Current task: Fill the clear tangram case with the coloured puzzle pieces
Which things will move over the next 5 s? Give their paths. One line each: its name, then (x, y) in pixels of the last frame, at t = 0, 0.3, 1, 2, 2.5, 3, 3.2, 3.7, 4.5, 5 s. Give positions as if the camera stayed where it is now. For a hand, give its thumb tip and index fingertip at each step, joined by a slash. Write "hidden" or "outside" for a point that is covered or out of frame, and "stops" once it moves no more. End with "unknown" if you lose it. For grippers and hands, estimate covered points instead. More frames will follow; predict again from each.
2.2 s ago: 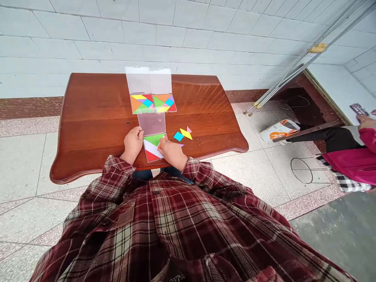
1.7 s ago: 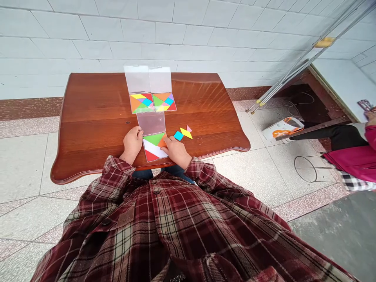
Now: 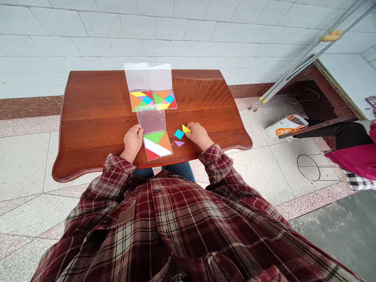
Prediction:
yellow parallelogram piece: (186, 129) (188, 128) (169, 136) (147, 144) stops
blue square piece: (179, 134) (179, 134) (179, 134) (179, 134) (179, 134) (179, 134) (179, 134) (179, 134) (179, 132) (161, 150)
right hand: (187, 134)/(187, 129) (188, 133)/(189, 128) (169, 141)/(170, 136) (151, 146)/(151, 145) (152, 143)/(151, 141) (152, 148)/(150, 144) (153, 148)/(151, 145) (185, 138)/(183, 136) (178, 137)/(179, 131) (162, 155)/(164, 147)

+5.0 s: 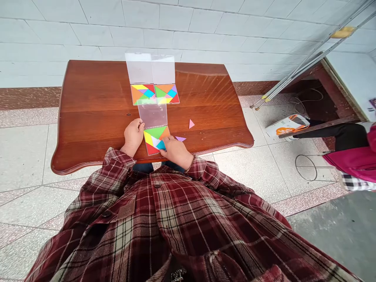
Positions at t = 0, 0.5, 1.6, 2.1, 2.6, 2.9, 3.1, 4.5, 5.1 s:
small purple triangle piece: (180, 139) (180, 139) (180, 139) (180, 139) (180, 139) (180, 139) (180, 139) (182, 136) (158, 137)
right hand: (162, 150)/(164, 142) (162, 151)/(162, 142) (164, 148)/(161, 143) (164, 149)/(164, 145) (165, 147)/(164, 145) (187, 134)/(186, 132) (183, 139)/(182, 136) (182, 139)/(180, 138) (160, 140)/(158, 138)

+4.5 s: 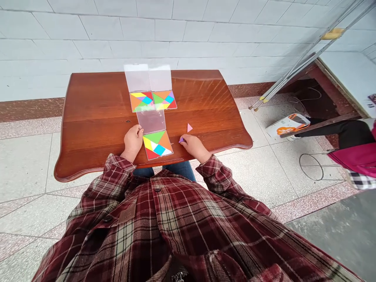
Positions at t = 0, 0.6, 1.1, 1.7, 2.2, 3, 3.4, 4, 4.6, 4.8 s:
small purple triangle piece: (181, 140) (157, 143) (152, 144) stops
small pink triangle piece: (189, 128) (189, 128) (189, 128) (189, 128) (189, 128) (189, 128) (190, 128) (182, 132) (167, 150) (167, 152)
right hand: (181, 143)/(180, 142) (159, 145)/(158, 143) (153, 145)/(151, 142) (152, 145)/(155, 142) (153, 143)/(156, 142) (160, 143)/(157, 142) (191, 128)/(192, 126) (182, 133)/(184, 133) (167, 150)/(167, 154) (168, 148)/(166, 150)

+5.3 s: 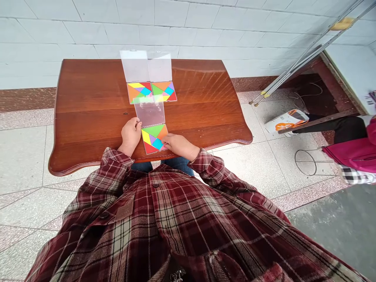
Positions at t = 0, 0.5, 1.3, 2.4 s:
clear tangram case with hinged lid: (153, 128) (153, 128) (153, 128) (132, 122)
yellow parallelogram piece: (146, 137) (146, 137) (146, 137) (127, 134)
blue square piece: (157, 144) (157, 144) (157, 144) (140, 139)
small purple triangle piece: (152, 139) (152, 139) (152, 139) (134, 135)
small pink triangle piece: (165, 146) hidden hidden (149, 139)
large orange triangle piece: (163, 133) (163, 133) (163, 133) (146, 127)
left hand: (140, 123)/(141, 124) (140, 124)/(141, 124) (140, 124)/(141, 124) (117, 121)/(119, 121)
right hand: (165, 144)/(164, 145) (158, 150)/(161, 145) (159, 147)/(159, 141) (178, 136)/(175, 136)

